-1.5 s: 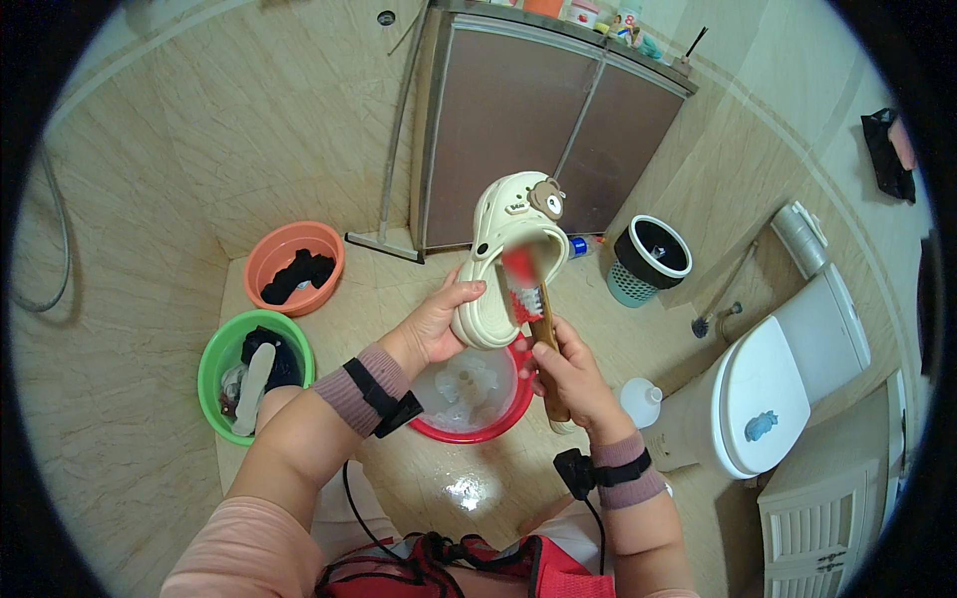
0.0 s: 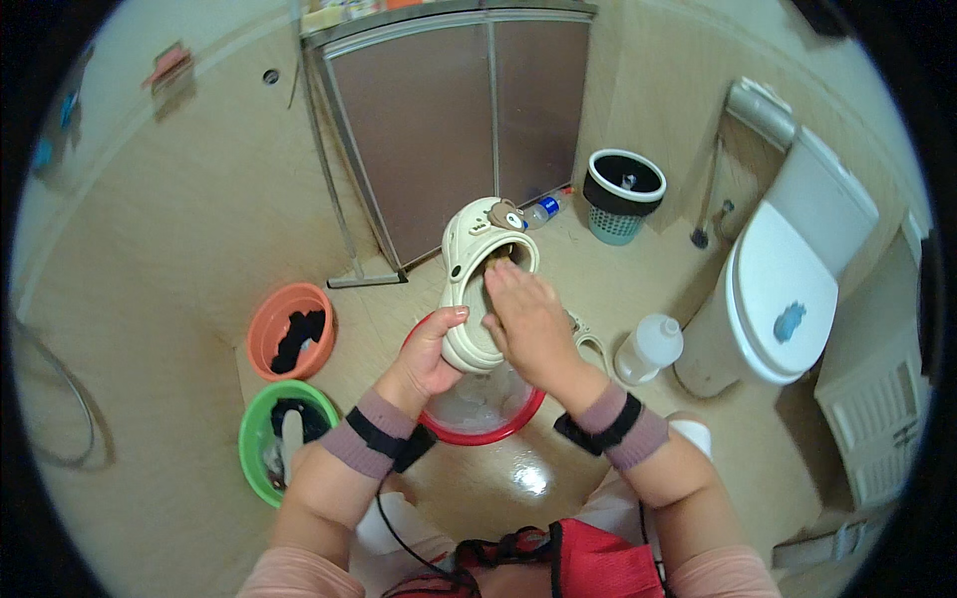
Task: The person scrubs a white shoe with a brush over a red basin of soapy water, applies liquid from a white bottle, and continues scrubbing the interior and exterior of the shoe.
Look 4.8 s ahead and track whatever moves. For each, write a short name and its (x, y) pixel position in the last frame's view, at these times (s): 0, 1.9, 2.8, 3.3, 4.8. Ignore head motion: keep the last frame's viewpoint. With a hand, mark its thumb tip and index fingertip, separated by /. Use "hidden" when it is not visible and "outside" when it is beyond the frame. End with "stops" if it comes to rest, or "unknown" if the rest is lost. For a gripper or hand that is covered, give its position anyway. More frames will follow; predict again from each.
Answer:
cream clog with bear charm: (486, 281) (483, 306) (469, 300) (478, 306) (468, 294)
wooden scrub brush: (501, 272) (502, 297) (478, 320) (500, 303) (475, 319)
left hand: (460, 307)/(488, 298) (452, 311)/(483, 313) (442, 318)/(473, 315) (447, 320)/(482, 316) (438, 314)/(472, 307)
right hand: (491, 314)/(492, 271) (484, 329)/(486, 298) (472, 363)/(466, 337) (487, 340)/(483, 313) (471, 365)/(463, 340)

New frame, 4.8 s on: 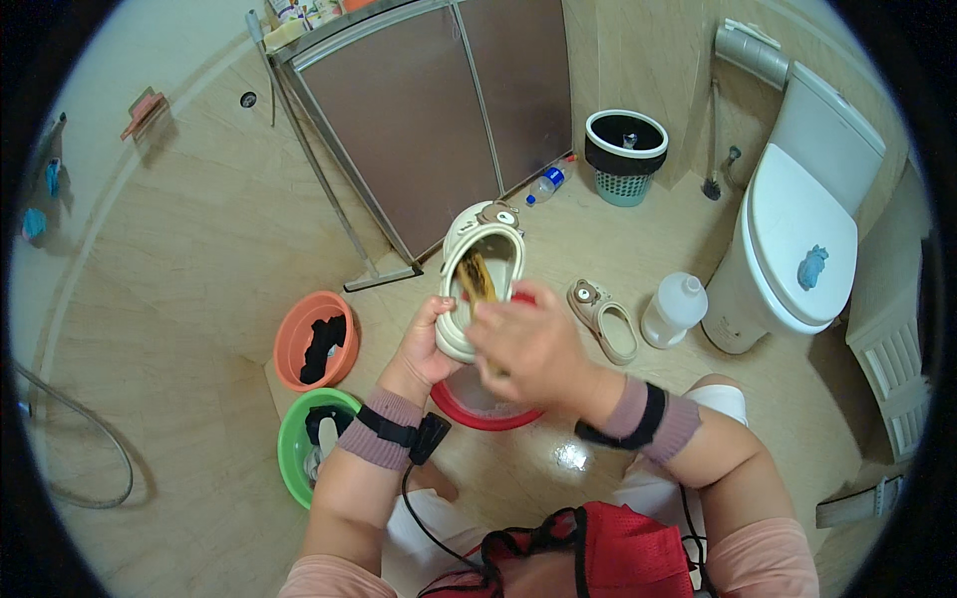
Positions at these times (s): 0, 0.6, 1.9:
cream clog with bear charm: (478, 278) (478, 288) (459, 263)
wooden scrub brush: (484, 303) (480, 308) (478, 334)
left hand: (450, 302)/(486, 291) (460, 307)/(490, 297) (422, 286)/(471, 262)
right hand: (487, 351)/(475, 326) (489, 344)/(482, 320) (493, 398)/(487, 363)

